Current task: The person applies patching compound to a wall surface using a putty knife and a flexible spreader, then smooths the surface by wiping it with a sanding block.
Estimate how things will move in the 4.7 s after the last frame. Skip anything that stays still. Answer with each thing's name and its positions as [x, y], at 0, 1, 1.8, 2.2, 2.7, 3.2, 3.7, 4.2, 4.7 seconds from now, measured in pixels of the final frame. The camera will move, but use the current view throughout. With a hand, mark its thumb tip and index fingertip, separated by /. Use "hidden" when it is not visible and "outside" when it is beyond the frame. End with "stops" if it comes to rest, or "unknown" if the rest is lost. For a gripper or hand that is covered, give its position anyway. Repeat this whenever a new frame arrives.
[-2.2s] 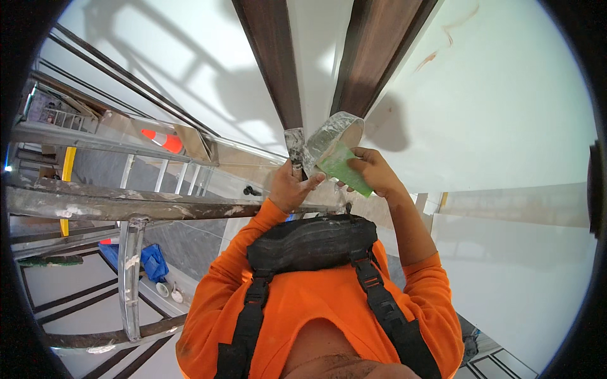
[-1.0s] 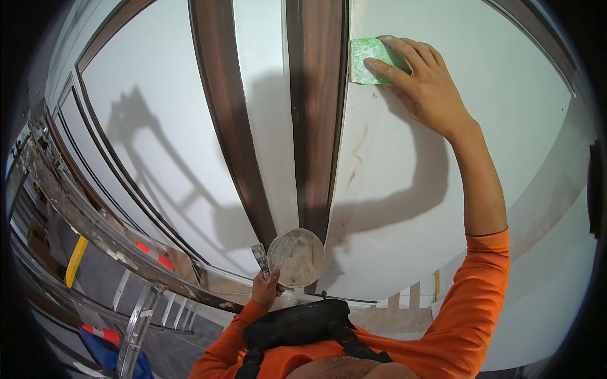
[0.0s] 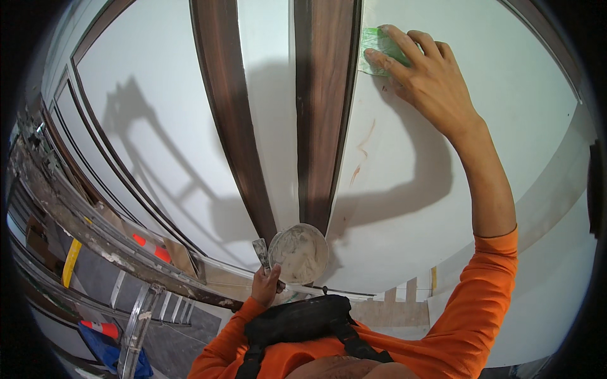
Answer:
green plastic spreader: [381, 51] [377, 83] [374, 83] [376, 113] [367, 112] [380, 117] [381, 54] [380, 54] [367, 138]
right hand: [401, 76]/[380, 54] [395, 109]/[377, 88] [388, 107]/[380, 90] [390, 137]/[376, 116] [385, 133]/[369, 116] [396, 143]/[385, 123] [403, 80]/[376, 57] [400, 80]/[381, 61] [383, 160]/[367, 140]

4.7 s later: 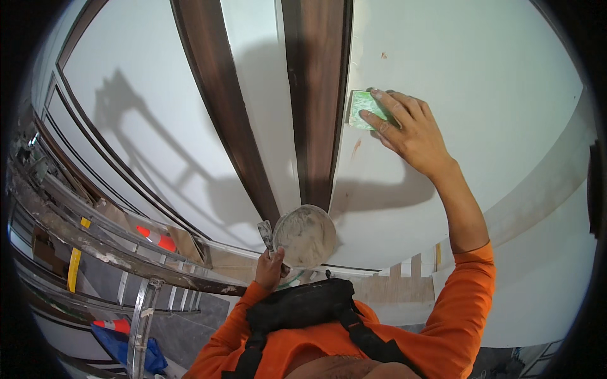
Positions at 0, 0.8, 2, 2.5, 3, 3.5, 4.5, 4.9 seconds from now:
green plastic spreader: [368, 110] [361, 107] [357, 131] [358, 131] [358, 135] [353, 227] [400, 87] [351, 211]
right hand: [386, 133]/[368, 112] [376, 129]/[362, 109] [375, 152]/[358, 135] [374, 150]/[359, 134] [369, 161]/[362, 141] [368, 212]/[351, 218] [403, 113]/[397, 98] [361, 206]/[355, 196]

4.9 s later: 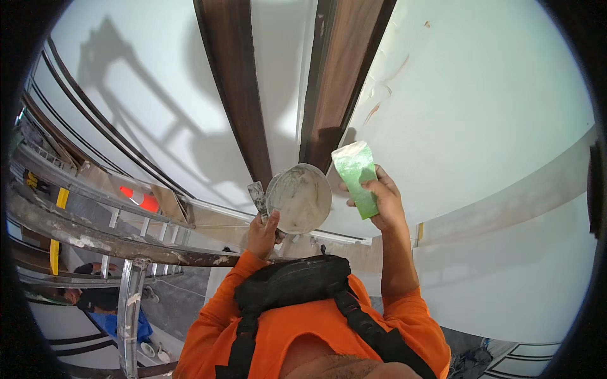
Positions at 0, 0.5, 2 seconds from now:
green plastic spreader: [357, 177] [463, 81] [448, 3]
right hand: [369, 174]/[361, 162] [481, 95]/[484, 97] [457, 10]/outside

